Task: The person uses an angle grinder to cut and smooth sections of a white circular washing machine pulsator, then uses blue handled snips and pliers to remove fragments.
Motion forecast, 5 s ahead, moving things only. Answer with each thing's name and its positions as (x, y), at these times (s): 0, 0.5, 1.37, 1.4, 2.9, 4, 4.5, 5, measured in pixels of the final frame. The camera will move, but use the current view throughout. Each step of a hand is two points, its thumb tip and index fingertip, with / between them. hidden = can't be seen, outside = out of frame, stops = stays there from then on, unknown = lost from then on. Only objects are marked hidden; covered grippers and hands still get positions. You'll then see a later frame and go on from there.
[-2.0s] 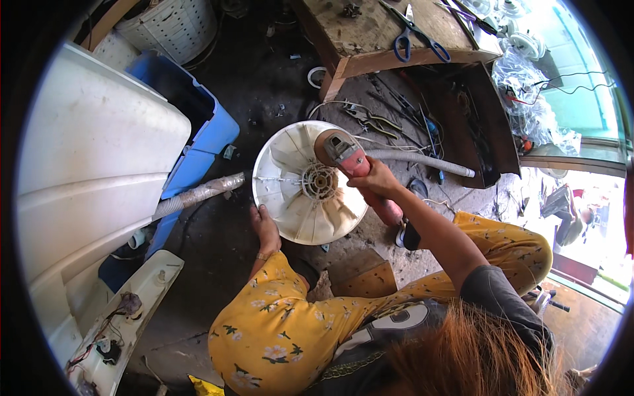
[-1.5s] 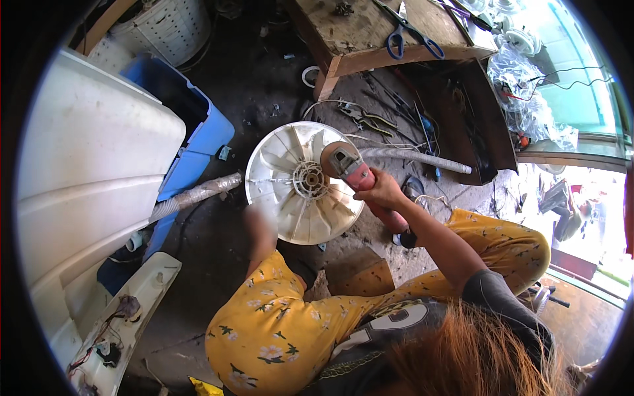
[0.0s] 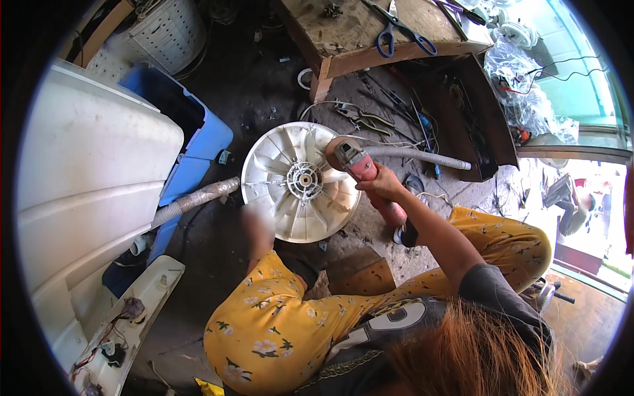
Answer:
white circular washing machine pulsator: (301, 182) (300, 182) (313, 188) (313, 188) (313, 188) (297, 186) (301, 185) (295, 183)
red angle grinder: (369, 177) (370, 163) (403, 174) (407, 176) (505, 64) hidden (454, 40) (454, 40)
left hand: (252, 210)/(250, 203) (251, 210)/(248, 204) (277, 206)/(273, 184) (292, 211)/(293, 184) (376, 188)/(360, 162) (244, 209)/(238, 216) (253, 204)/(253, 208) (254, 193)/(246, 186)
right hand: (357, 188)/(365, 167) (358, 174)/(366, 154) (388, 162)/(387, 161) (392, 162)/(389, 163) (455, 62)/(472, 58) (433, 26)/(441, 10) (407, 31)/(407, 11) (408, 43)/(409, 13)

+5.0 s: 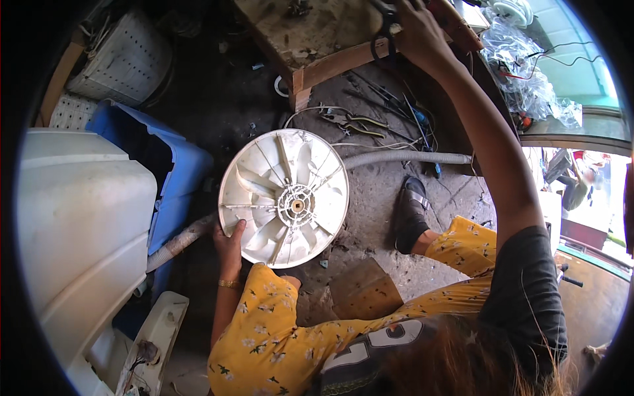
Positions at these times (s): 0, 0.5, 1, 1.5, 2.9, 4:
blue-handled snips: (388, 22) (364, 177) (357, 195) (342, 215) (346, 195) (355, 199)
left hand: (242, 222)/(234, 214) (247, 223)/(234, 208) (249, 225)/(237, 214) (254, 227)/(233, 210) (244, 221)/(222, 202) (267, 212)/(249, 180)
right hand: (396, 35)/outside (366, 187)/(368, 178) (360, 205)/(362, 189) (339, 220)/(337, 219) (345, 202)/(350, 193) (362, 207)/(365, 197)

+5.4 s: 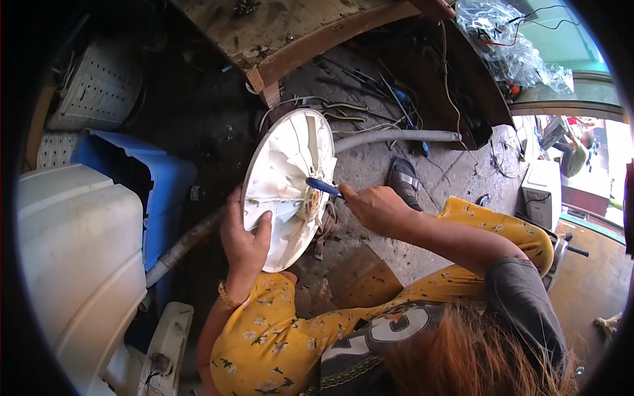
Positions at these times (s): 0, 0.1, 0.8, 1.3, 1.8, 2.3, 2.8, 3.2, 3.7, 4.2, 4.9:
white circular washing machine pulsator: (289, 191) (290, 192) (288, 190) (288, 192) (239, 179) (235, 173) (231, 185) (234, 178) (226, 182) (229, 183) (276, 193)
blue-handled snips: (332, 191) (333, 195) (352, 175) (333, 202) (319, 194) (247, 222) (275, 148) (308, 115) (274, 149) (324, 144) (374, 145)
left hand: (265, 215)/(245, 185) (267, 215)/(247, 186) (260, 213)/(240, 186) (258, 215)/(239, 190) (202, 236)/(188, 216) (197, 222)/(191, 199) (190, 242)/(179, 234) (191, 232)/(180, 222) (185, 236)/(178, 224) (191, 227)/(180, 213) (213, 212)/(210, 202)
right hand: (352, 206)/(347, 191) (353, 212)/(347, 195) (351, 189)/(352, 176) (336, 221)/(331, 206) (311, 215)/(321, 204) (277, 237)/(259, 208) (283, 166)/(287, 154) (309, 133)/(313, 131) (276, 161)/(284, 155) (323, 152)/(328, 154) (382, 159)/(379, 140)

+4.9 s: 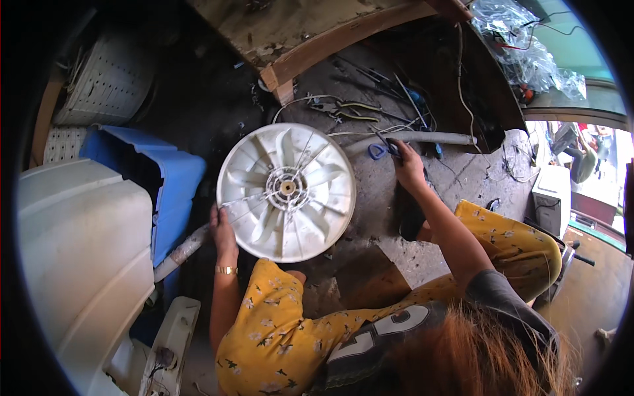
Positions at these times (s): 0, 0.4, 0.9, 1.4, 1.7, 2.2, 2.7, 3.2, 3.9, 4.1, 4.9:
white circular washing machine pulsator: (286, 192) (274, 191) (263, 206) (275, 204) (277, 204) (282, 204) (280, 205) (268, 203) (273, 193) (276, 193) (279, 188)
blue-handled snips: (387, 148) (369, 184) stops
yellow-and-black pliers: (343, 109) (343, 109) (349, 119) (349, 79) (361, 58) (346, 143) (340, 142) (317, 157) (367, 126) (370, 130) (363, 136)
left hand: (222, 209)/(220, 199) (206, 205)/(205, 195) (217, 219)/(210, 195) (251, 216)/(231, 194) (250, 216)/(233, 195) (264, 215)/(241, 192) (264, 221)/(243, 196) (243, 224)/(222, 202) (255, 210)/(237, 183) (265, 215)/(247, 187) (223, 186)/(227, 187)
right hand: (393, 160)/(391, 141) (363, 130)/(358, 110) (368, 144)/(357, 130) (418, 146)/(375, 100) (429, 137)/(413, 103) (397, 161)/(382, 154) (369, 161)/(369, 133) (329, 188)/(330, 180) (380, 145)/(379, 123) (379, 153)/(385, 128) (379, 152)/(379, 130)

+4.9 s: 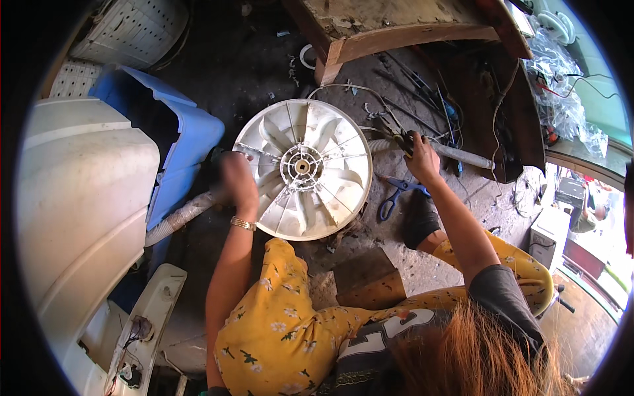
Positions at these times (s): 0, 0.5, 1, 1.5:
left hand: (243, 154)/(246, 156) (293, 200)/(291, 184) (288, 200)/(283, 193) (286, 195)/(281, 190)
right hand: (408, 157)/(413, 135) (412, 156)/(417, 132) (317, 204)/(313, 189) (312, 185)/(313, 179)

